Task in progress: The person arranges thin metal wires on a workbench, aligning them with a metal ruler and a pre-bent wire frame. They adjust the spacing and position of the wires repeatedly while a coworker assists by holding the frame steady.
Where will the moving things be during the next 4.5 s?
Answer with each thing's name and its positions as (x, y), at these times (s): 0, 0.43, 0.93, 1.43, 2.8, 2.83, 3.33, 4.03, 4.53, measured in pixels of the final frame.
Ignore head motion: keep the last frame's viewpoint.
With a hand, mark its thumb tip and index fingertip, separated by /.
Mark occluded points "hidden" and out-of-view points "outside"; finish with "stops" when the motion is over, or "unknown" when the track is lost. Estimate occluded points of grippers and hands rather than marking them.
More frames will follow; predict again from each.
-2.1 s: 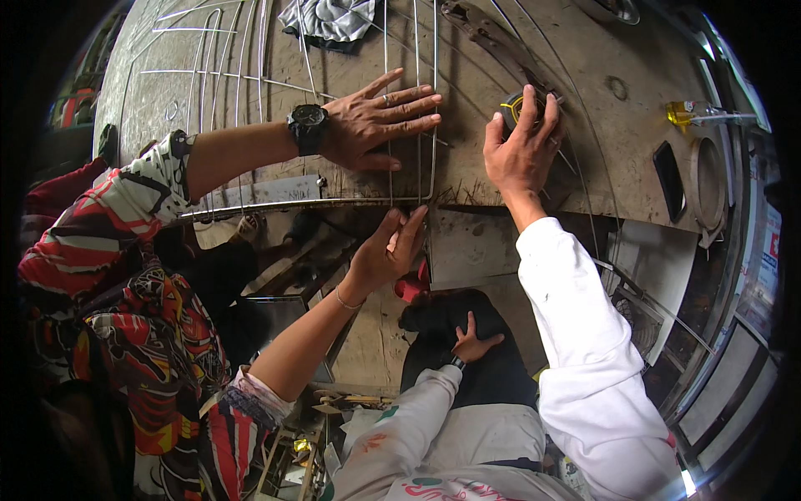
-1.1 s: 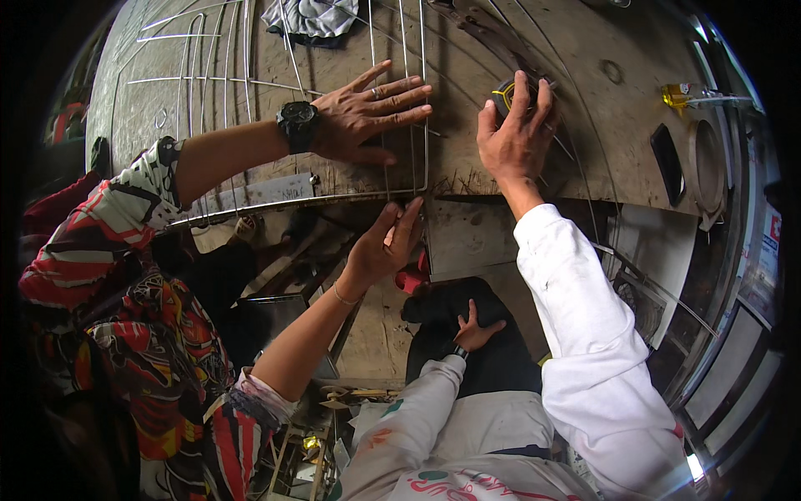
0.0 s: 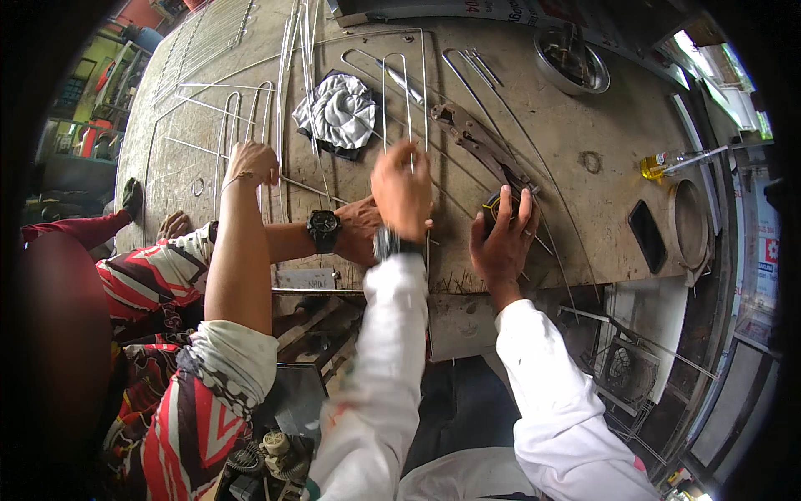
U-shaped metal wire: (409, 140) (408, 140) (413, 137) (413, 135) (413, 176) (413, 176) (413, 176) (413, 186) (412, 185)
left hand: (428, 162)/(417, 158) (413, 134)/(402, 130) (430, 133)/(412, 118) (429, 129)/(409, 117) (458, 290)/(456, 276) (447, 314)/(445, 302) (396, 376)/(389, 373) (406, 323)/(411, 314) (398, 304)/(398, 297)

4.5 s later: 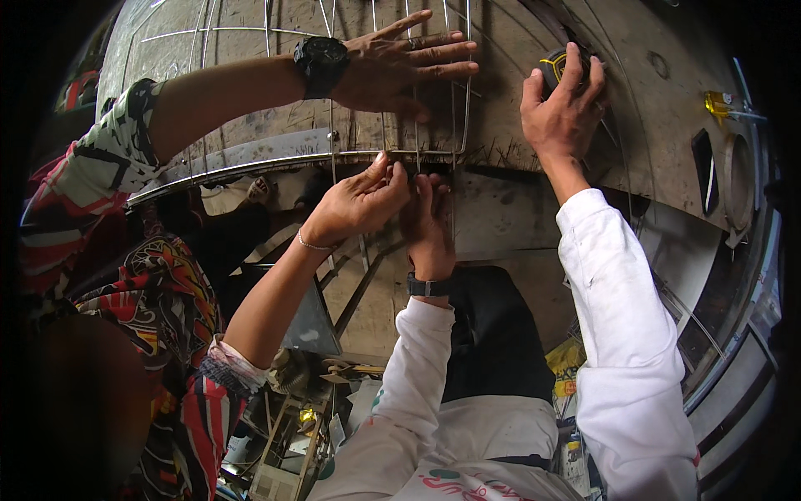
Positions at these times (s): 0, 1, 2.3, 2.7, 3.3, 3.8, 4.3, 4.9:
U-shaped metal wire: (378, 50) (378, 50) (371, 33) (377, 33) (373, 23) (368, 11) (371, 11) (378, 19)
left hand: (418, 181)/(418, 173) (422, 234)/(424, 226) (349, 122)/(342, 104) (351, 122)/(343, 102) (351, 124)/(344, 102) (353, 133)/(341, 115) (357, 134)/(344, 114) (478, 294)/(472, 278)

